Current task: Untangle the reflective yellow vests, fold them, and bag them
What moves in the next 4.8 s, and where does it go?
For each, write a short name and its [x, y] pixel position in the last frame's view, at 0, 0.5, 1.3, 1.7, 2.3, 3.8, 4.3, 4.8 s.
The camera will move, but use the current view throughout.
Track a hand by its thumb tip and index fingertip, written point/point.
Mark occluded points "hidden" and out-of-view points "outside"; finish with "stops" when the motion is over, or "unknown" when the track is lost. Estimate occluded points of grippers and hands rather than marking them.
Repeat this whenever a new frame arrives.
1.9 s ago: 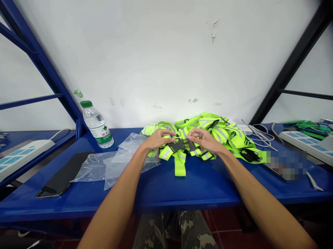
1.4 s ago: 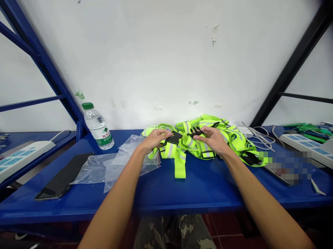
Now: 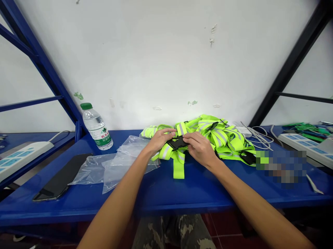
reflective yellow strap vest with black buckle: [177, 147] [184, 141] [191, 136] [182, 148] [178, 150] [179, 136] [182, 134] [175, 153]
left hand: [176, 133]/[176, 132] [164, 130]/[168, 120] [157, 124]/[154, 125] [162, 107]/[160, 111] [161, 101]/[159, 105] [148, 125]/[137, 114] [153, 124]/[133, 112] [167, 121]/[147, 113]
right hand: [191, 142]/[181, 143] [210, 130]/[201, 122] [233, 108]/[235, 106] [212, 137]/[211, 128] [174, 189]/[173, 169] [228, 120]/[226, 126] [229, 106]/[235, 99] [192, 150]/[182, 138]

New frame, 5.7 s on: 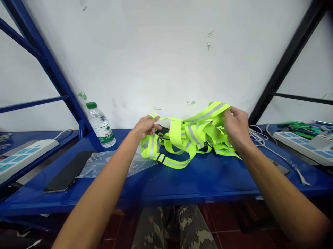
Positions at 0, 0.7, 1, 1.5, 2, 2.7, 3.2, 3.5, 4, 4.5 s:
reflective yellow strap vest with black buckle: [182, 136] [184, 136] [182, 138] [184, 128] [184, 130] [188, 143] [183, 146] [178, 150] stops
left hand: [162, 117]/[157, 117] [186, 125]/[185, 126] [175, 118]/[166, 128] [152, 102]/[151, 112] [140, 101]/[142, 109] [206, 142]/[205, 135] [187, 141]/[190, 134] [185, 142]/[186, 126] [187, 143]/[185, 126] [187, 154]/[188, 128]
right hand: [222, 106]/[213, 110] [192, 131]/[193, 127] [193, 127]/[199, 125] [225, 109]/[225, 100] [231, 103]/[238, 106] [208, 102]/[208, 98] [201, 127]/[204, 118] [193, 144]/[186, 142] [193, 154]/[185, 143] [192, 155]/[190, 144]

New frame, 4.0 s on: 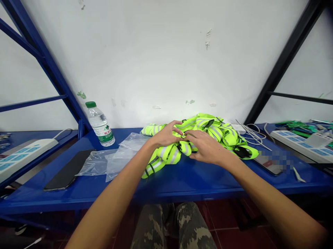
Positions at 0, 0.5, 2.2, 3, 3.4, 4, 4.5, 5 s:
reflective yellow strap vest with black buckle: [175, 149] [175, 148] [198, 137] [187, 145] [194, 135] [205, 136] [188, 137] [185, 127]
left hand: [186, 141]/[184, 125] [185, 152]/[186, 127] [134, 105]/[134, 104] [160, 88]/[165, 89] [159, 96]/[156, 103] [201, 119]/[192, 105] [180, 103]/[180, 100] [171, 99]/[170, 103]
right hand: [191, 152]/[184, 142] [190, 154]/[188, 143] [268, 82]/[259, 82] [174, 150]/[184, 149] [200, 132]/[203, 137] [184, 100]/[190, 111] [205, 104]/[203, 105] [197, 101]/[195, 104]

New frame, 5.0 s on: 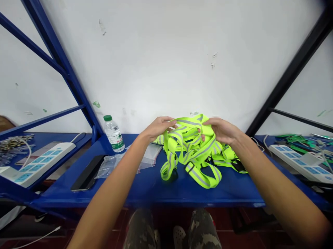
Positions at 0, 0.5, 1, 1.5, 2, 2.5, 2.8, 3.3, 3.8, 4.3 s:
reflective yellow strap vest with black buckle: [190, 147] [186, 144] [186, 143] [185, 145] [181, 144] [180, 152] [179, 151] [189, 135] [196, 135] [202, 143]
left hand: [179, 122]/[178, 123] [168, 110]/[168, 112] [166, 105]/[167, 107] [176, 101]/[174, 103] [179, 109]/[174, 102] [163, 118]/[160, 115] [178, 116]/[176, 110] [148, 117]/[145, 114] [155, 122]/[154, 124] [208, 136]/[201, 125]
right hand: [201, 126]/[199, 127] [203, 136]/[194, 129] [206, 115]/[206, 124] [203, 130]/[204, 127] [193, 138]/[193, 139] [237, 96]/[234, 103] [185, 158]/[183, 150] [231, 111]/[234, 112] [234, 112]/[244, 105] [210, 117]/[211, 104]

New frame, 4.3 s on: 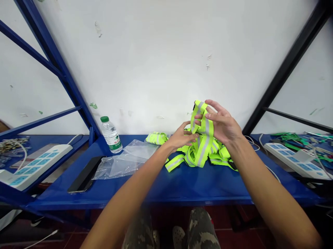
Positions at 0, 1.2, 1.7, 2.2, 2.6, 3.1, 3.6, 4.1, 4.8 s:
reflective yellow strap vest with black buckle: [198, 142] [194, 140] [216, 142] [184, 141] [183, 154] [189, 139] [189, 132] [185, 116] [184, 151]
left hand: [204, 135]/[197, 125] [197, 155]/[197, 132] [180, 157]/[182, 157] [173, 114]/[171, 106] [189, 117]/[189, 106] [184, 129]/[184, 130] [166, 104]/[171, 101] [163, 96]/[165, 104] [172, 131]/[167, 132]
right hand: [204, 117]/[205, 104] [207, 112]/[210, 113] [280, 91]/[272, 94] [216, 132]/[221, 125] [181, 146]/[182, 141] [195, 117]/[192, 115] [203, 116]/[211, 121] [224, 98]/[222, 102] [198, 130]/[199, 122]

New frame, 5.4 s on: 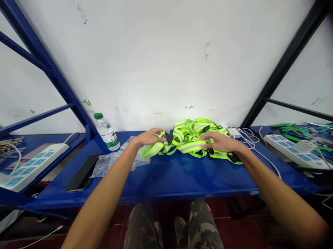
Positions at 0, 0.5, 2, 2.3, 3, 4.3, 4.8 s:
reflective yellow strap vest with black buckle: [181, 141] [182, 139] [193, 106] [184, 133] [176, 143] [162, 158] [172, 123]
left hand: [168, 141]/[170, 136] [174, 124]/[171, 123] [98, 93]/[100, 96] [108, 101]/[112, 104] [127, 85]/[129, 92] [128, 75]/[136, 82] [80, 55]/[99, 65]
right hand: [202, 147]/[201, 145] [197, 113]/[200, 112] [302, 88]/[289, 83] [258, 99]/[258, 99] [187, 141]/[181, 138] [168, 176]/[160, 166] [182, 128]/[182, 126]

